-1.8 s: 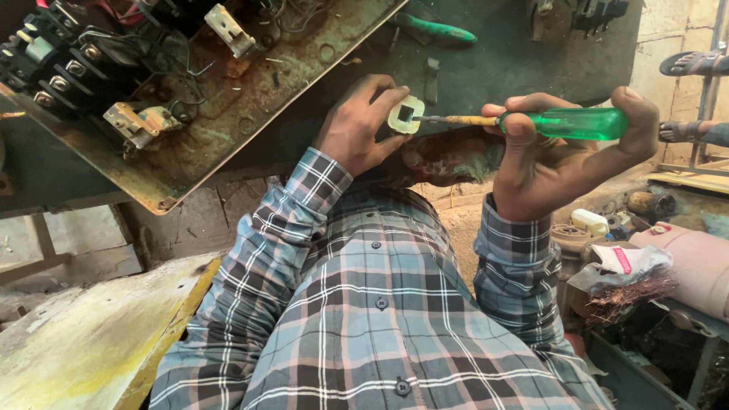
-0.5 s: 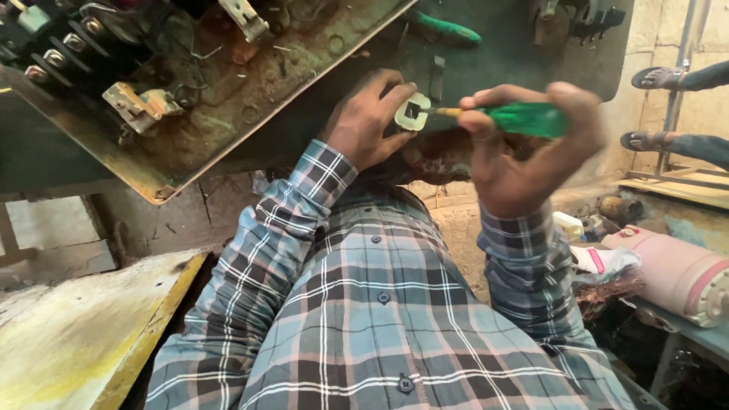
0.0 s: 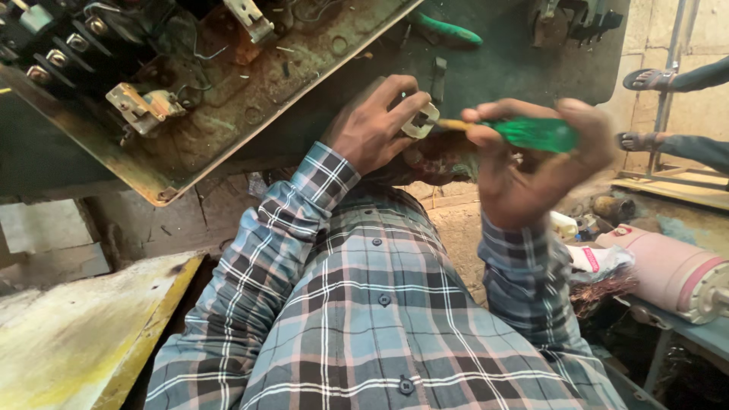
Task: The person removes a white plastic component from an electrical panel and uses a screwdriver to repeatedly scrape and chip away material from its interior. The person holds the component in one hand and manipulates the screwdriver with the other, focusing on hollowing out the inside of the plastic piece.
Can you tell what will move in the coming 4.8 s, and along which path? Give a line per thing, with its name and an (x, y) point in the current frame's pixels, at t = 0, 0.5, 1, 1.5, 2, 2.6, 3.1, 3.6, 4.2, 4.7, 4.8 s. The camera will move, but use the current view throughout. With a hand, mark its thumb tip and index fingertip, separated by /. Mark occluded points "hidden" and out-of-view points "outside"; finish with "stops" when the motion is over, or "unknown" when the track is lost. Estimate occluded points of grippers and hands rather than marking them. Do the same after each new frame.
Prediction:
green-handled screwdriver: (501, 130) (507, 172) (501, 161) (504, 170) (510, 164) (483, 150) (513, 165) (482, 156) (484, 156) (511, 173) (519, 179)
left hand: (410, 142)/(427, 96) (420, 135)/(431, 98) (418, 130)/(428, 94) (416, 133)/(428, 92) (414, 132)/(429, 96) (416, 131)/(431, 101) (417, 133)/(427, 96) (416, 133)/(427, 101) (422, 131)/(427, 105) (419, 137)/(430, 100) (418, 136)/(429, 100)
right hand: (478, 131)/(580, 107) (483, 171)/(539, 150) (475, 163)/(556, 163) (480, 176)/(552, 177) (493, 156)/(551, 145) (470, 155)/(528, 144) (502, 167)/(582, 164) (465, 159)/(534, 155) (465, 148)/(530, 148) (498, 175)/(573, 158) (494, 185)/(518, 160)

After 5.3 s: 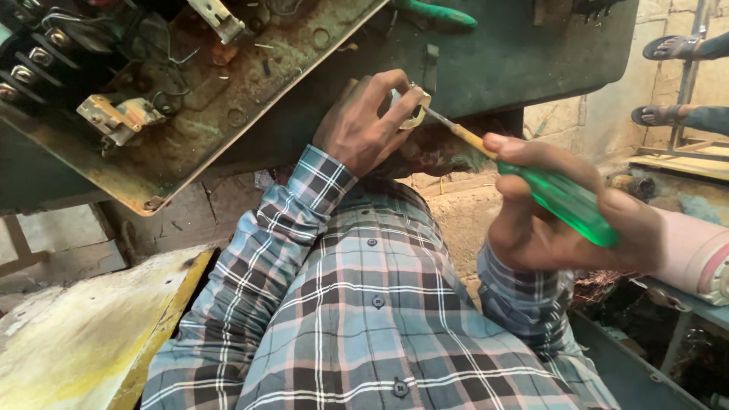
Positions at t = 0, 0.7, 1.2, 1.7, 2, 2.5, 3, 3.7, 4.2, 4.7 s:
green-handled screwdriver: (519, 172) (485, 151) (509, 165) (531, 166) (542, 172) (519, 156) (485, 133) (492, 151) (480, 154) (483, 146)
right hand: (465, 158)/(495, 111) (474, 157)/(520, 140) (505, 175)/(575, 172) (515, 164)/(602, 171) (518, 166)/(639, 145) (503, 158)/(585, 132) (497, 151)/(579, 117) (472, 120)/(588, 89) (469, 167)/(527, 162) (464, 145)/(531, 145)

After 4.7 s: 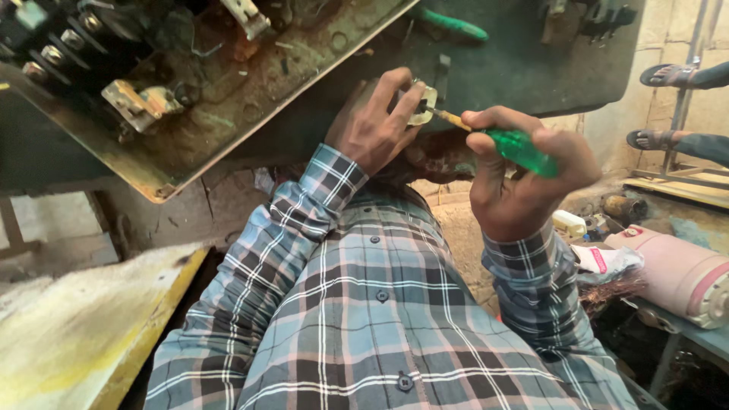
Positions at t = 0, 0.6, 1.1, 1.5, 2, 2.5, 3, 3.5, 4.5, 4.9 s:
white plastic coil bobbin with square hole: (421, 105) (429, 104) (426, 105) (424, 105) (426, 105) (429, 102) (394, 113) stops
green-handled screwdriver: (492, 138) (509, 130) (524, 176) (503, 165) (466, 138) (545, 163) (533, 167) (492, 168) (467, 176) (470, 178)
left hand: (418, 127)/(421, 84) (422, 125)/(429, 84) (418, 128)/(429, 85) (414, 128)/(427, 82) (416, 125)/(424, 83) (411, 125)/(431, 91) (395, 133)/(397, 82) (393, 137)/(397, 85) (391, 134)/(397, 92) (390, 132)/(396, 92)
right hand: (475, 138)/(537, 136) (503, 121)/(571, 117) (513, 187)/(598, 197) (492, 172)/(599, 167) (452, 154)/(504, 137) (548, 165)/(643, 176) (529, 171)/(608, 175) (506, 195)/(536, 195) (469, 202)/(468, 166) (469, 204)/(460, 166)

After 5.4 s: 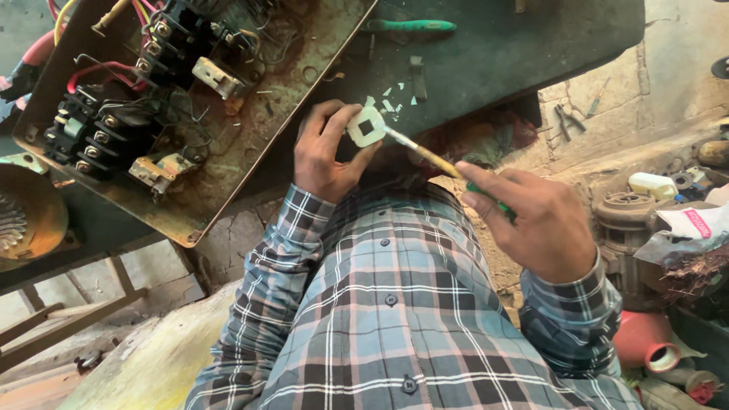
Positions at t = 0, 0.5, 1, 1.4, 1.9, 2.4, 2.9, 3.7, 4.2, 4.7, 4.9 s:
white plastic coil bobbin with square hole: (367, 126) (365, 127) (366, 124) (365, 123) (373, 117) (410, 111) (402, 109) (397, 124) (400, 128) (395, 131) (395, 131)
green-handled screwdriver: (454, 172) (451, 174) (438, 165) (449, 154) (450, 159) (486, 161) (513, 148) (527, 110) (505, 61) (469, 72) (482, 62)
left hand: (375, 144)/(357, 106) (375, 146)/(356, 104) (377, 142)/(355, 103) (374, 141)/(361, 99) (380, 139)/(370, 94) (408, 133)/(409, 69) (408, 133)/(404, 86) (399, 148)/(377, 81) (400, 152)/(378, 88) (397, 153)/(386, 104) (399, 152)/(389, 105)
right hand: (464, 199)/(461, 162) (454, 190)/(457, 163) (449, 188)/(445, 156) (468, 188)/(477, 162) (468, 190)/(478, 164) (500, 188)/(525, 181) (514, 159)/(586, 139) (526, 142)/(563, 59) (515, 89)/outside (459, 90)/(485, 26) (473, 85)/(504, 9)

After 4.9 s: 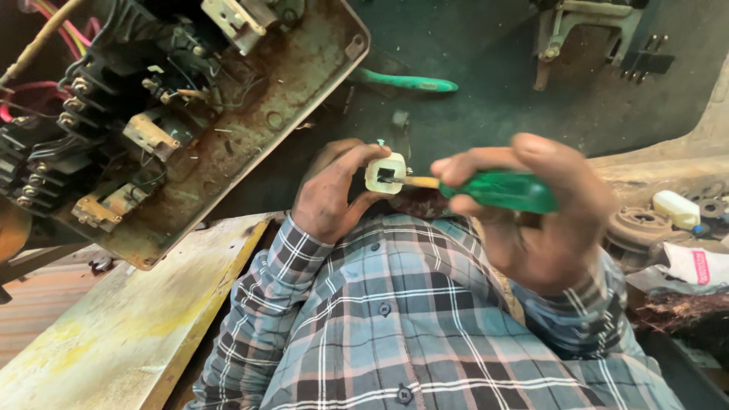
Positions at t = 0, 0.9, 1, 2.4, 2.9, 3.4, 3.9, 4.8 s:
white plastic coil bobbin with square hole: (385, 173) (400, 169) (399, 168) (390, 172) (391, 176) (392, 177) (392, 179) (395, 171)
green-handled screwdriver: (470, 187) (500, 173) (495, 167) (469, 184) (505, 210) (526, 162) (512, 192) (532, 236)
left hand: (389, 193)/(380, 147) (413, 196)/(398, 135) (409, 183)/(404, 128) (398, 197)/(369, 142) (398, 206)/(376, 147) (390, 196)/(382, 142) (381, 193)/(387, 152) (413, 196)/(394, 144)
right hand: (460, 197)/(509, 136) (483, 180)/(573, 110) (480, 179)/(559, 99) (463, 190)/(509, 157) (597, 201)/(503, 216) (529, 165)/(599, 126) (495, 202)/(539, 183) (514, 272)/(543, 244)

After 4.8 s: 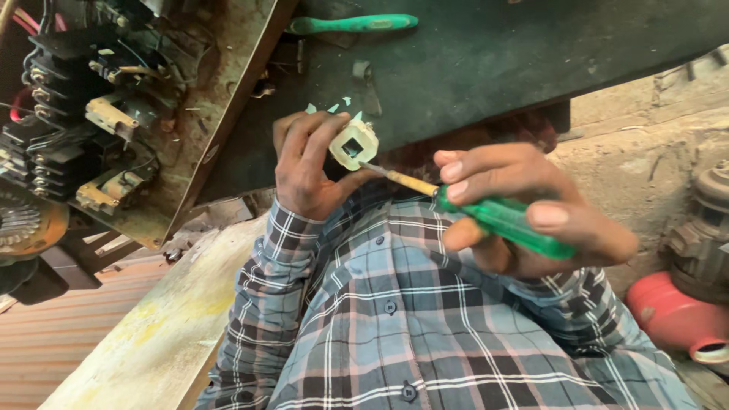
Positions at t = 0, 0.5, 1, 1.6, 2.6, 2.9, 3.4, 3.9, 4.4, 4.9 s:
green-handled screwdriver: (467, 204) (504, 162) (484, 124) (495, 171) (496, 158) (498, 139) (440, 187) (479, 167) (505, 148) (481, 162)
left hand: (380, 170)/(344, 114) (375, 163)/(346, 125) (370, 162)/(344, 126) (370, 164)/(347, 129) (374, 156)/(346, 125) (376, 155)/(347, 125) (375, 157)/(345, 123) (373, 156)/(344, 125) stops
right hand: (455, 247)/(470, 212) (593, 190)/(554, 167) (562, 112)/(557, 100) (607, 206)/(621, 150) (579, 160)/(537, 165) (592, 112)/(558, 122) (507, 185)/(473, 193) (544, 181)/(570, 155) (589, 120)/(615, 104) (569, 187)/(578, 150)

